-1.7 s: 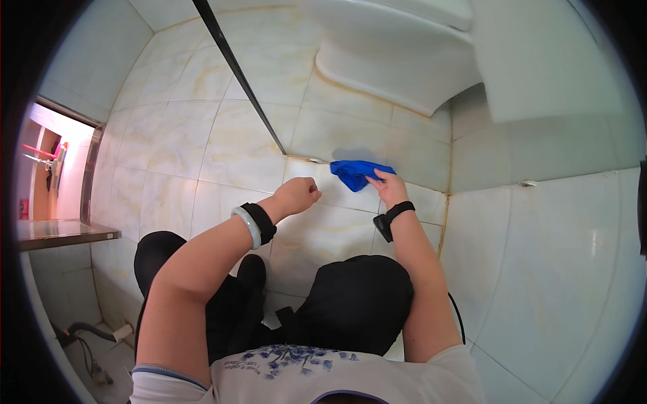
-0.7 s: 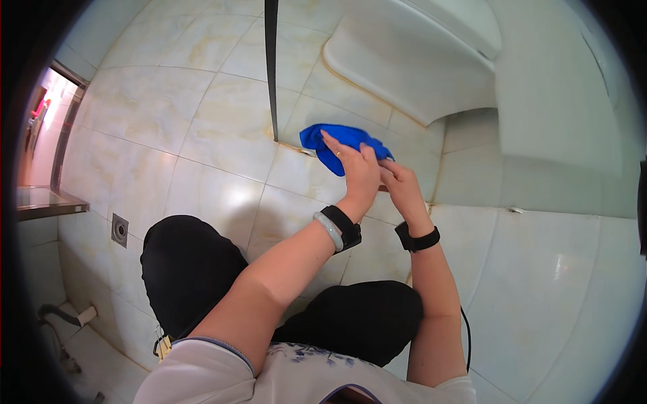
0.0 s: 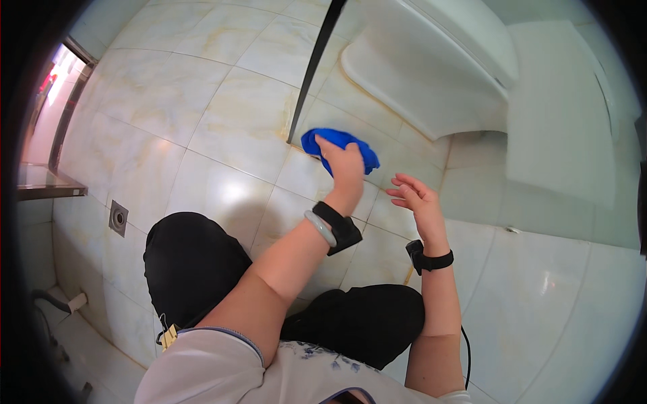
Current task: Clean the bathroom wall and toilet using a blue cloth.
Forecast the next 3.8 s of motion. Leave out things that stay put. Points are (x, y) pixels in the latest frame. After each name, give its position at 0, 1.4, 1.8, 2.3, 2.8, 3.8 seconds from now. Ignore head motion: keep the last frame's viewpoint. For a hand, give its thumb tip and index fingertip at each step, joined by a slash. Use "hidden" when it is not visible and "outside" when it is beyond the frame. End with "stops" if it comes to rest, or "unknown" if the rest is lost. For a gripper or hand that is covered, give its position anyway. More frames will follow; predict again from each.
blue cloth: (342, 148) (309, 151) (306, 133) (297, 138) (298, 92) hidden
left hand: (347, 147)/(327, 135) (319, 149)/(293, 141) (315, 136)/(294, 113) (306, 137)/(289, 114) (321, 108)/(279, 71) unknown
right hand: (403, 186)/(396, 176) (395, 190)/(389, 179) (392, 186)/(385, 175) (379, 199)/(374, 188) (358, 194)/(349, 184) unknown

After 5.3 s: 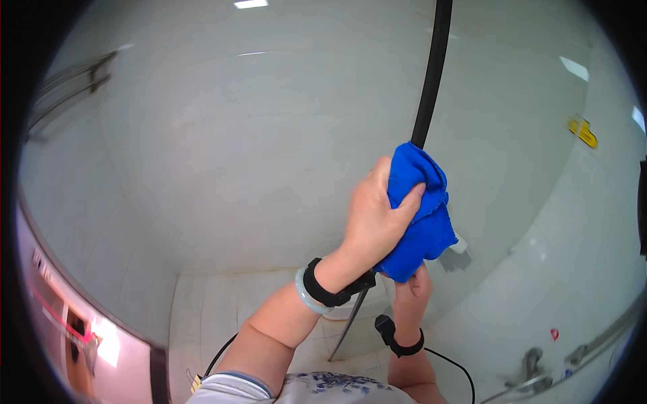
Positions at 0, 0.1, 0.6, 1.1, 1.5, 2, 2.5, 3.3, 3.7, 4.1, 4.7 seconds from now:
blue cloth: (417, 212) (421, 219) (419, 241) (429, 241) (421, 241) (451, 242) (500, 138) (490, 184) (455, 239) (512, 134) (480, 222)
left hand: (418, 186)/(410, 170) (426, 200)/(418, 181) (422, 234)/(417, 213) (431, 253)/(432, 219) (406, 252)/(440, 235) (454, 239)/(465, 222) (493, 131)/(519, 122) (460, 205)/(505, 179) (442, 252)/(475, 229) (519, 129)/(522, 92) (464, 235)/(499, 222)
right hand: (396, 268)/(398, 255) (398, 269)/(409, 254) (391, 273)/(413, 261) (403, 271)/(432, 270) (409, 274)/(428, 274) (408, 282)/(435, 268) (452, 192)/(469, 148) (454, 246)/(489, 214) (405, 272)/(428, 249) (465, 167)/(478, 124) (429, 252)/(452, 230)

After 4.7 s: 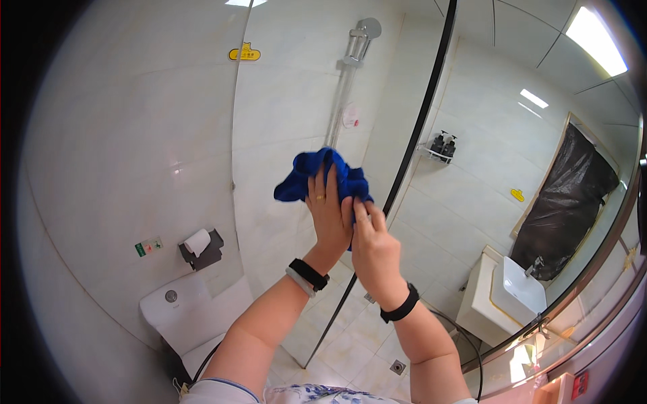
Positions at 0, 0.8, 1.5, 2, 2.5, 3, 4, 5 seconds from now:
blue cloth: (326, 182) (318, 114) (298, 176) (291, 93) (269, 169) (273, 103) (256, 115) (242, 102)
left hand: (353, 196)/(331, 165) (343, 115)/(319, 88) (317, 180)/(298, 155) (310, 90)/(296, 68) (282, 166)/(267, 149) (292, 98)/(277, 79) (269, 112)/(257, 94) (250, 95)/(240, 83)
right hand: (362, 228)/(359, 201) (332, 244)/(332, 220) (323, 252)/(324, 234) (311, 258)/(315, 238) (307, 261)/(310, 240) (291, 251)/(300, 225) (285, 234)/(289, 211) (275, 241)/(278, 220)

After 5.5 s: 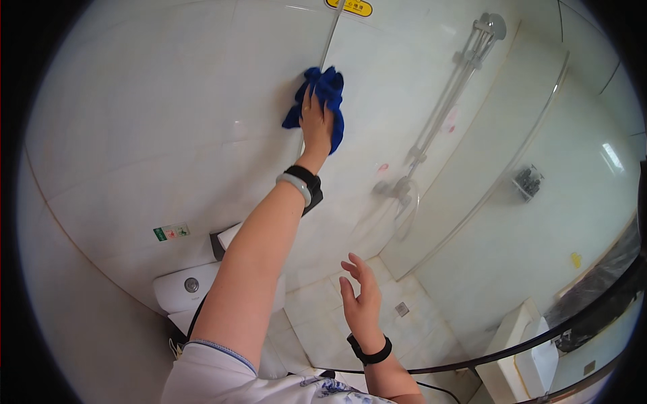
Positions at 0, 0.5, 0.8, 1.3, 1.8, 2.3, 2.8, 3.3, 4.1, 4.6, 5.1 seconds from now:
blue cloth: (317, 105) (298, 182) (301, 183) (337, 145) (313, 200) (353, 181) (349, 209) (332, 229) (378, 242) (354, 251) (421, 260)
left hand: (329, 101)/(318, 83) (302, 181)/(295, 166) (308, 172)/(300, 164) (357, 150)/(341, 121) (319, 196)/(307, 184) (373, 189)/(352, 157) (366, 225)/(351, 189) (344, 227)/(325, 206) (391, 270)/(380, 229) (371, 253)/(352, 225) (442, 294)/(429, 243)
right hand: (344, 279)/(352, 256) (346, 279)/(352, 258) (346, 277)/(350, 258) (345, 282)/(347, 264) (345, 292)/(350, 275) (347, 299)/(353, 280) (347, 309)/(356, 289) (361, 321)/(372, 302) (379, 336)/(388, 322) (381, 340)/(387, 326) (391, 350)/(396, 339)

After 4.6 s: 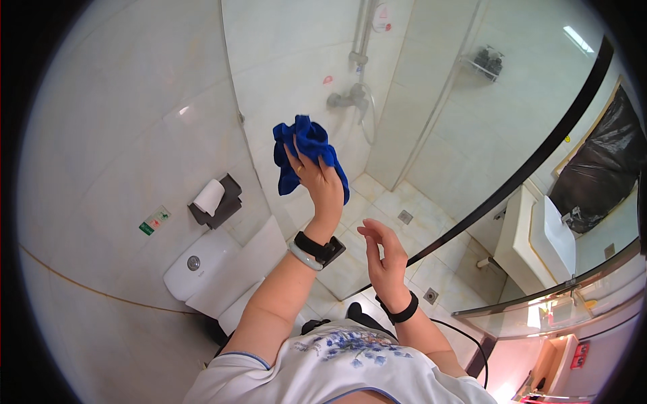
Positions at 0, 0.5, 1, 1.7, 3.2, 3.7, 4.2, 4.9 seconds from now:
blue cloth: (308, 156) (361, 129) (326, 179) (396, 148) (406, 190) (365, 242) (363, 259) (369, 199)
left hand: (325, 152)/(298, 132) (399, 158)/(364, 111) (349, 184)/(321, 158) (428, 178)/(399, 127) (434, 209)/(411, 183) (386, 250)/(371, 236) (377, 267)/(360, 249) (390, 217)/(375, 182)
right hand: (371, 239)/(370, 222) (383, 246)/(381, 231) (395, 255)/(391, 242) (407, 262)/(406, 250) (437, 269)/(435, 260) (427, 274)/(422, 266) (402, 282)/(396, 274) (398, 268)/(405, 230)

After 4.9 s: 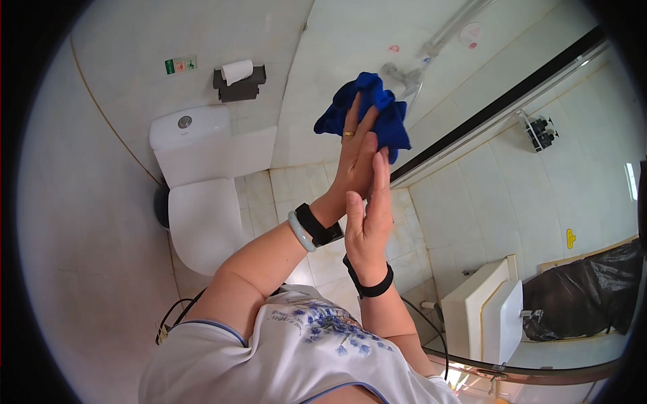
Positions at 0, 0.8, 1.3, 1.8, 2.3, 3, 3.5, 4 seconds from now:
blue cloth: (365, 112) (321, 147) (356, 85) (320, 117) (313, 137) (342, 75) (316, 114) (322, 103)
left hand: (374, 136)/(379, 105) (344, 169)/(332, 145) (374, 107)/(371, 77) (332, 123)/(326, 106) (329, 148)/(319, 127) (355, 91)/(355, 67) (325, 117)/(321, 108) (339, 116)/(328, 92)
right hand: (352, 190)/(380, 155) (315, 193)/(334, 163) (332, 165)/(370, 130) (312, 170)/(336, 141) (307, 178)/(327, 153) (320, 138)/(354, 115) (305, 155)/(327, 131) (309, 143)/(334, 119)

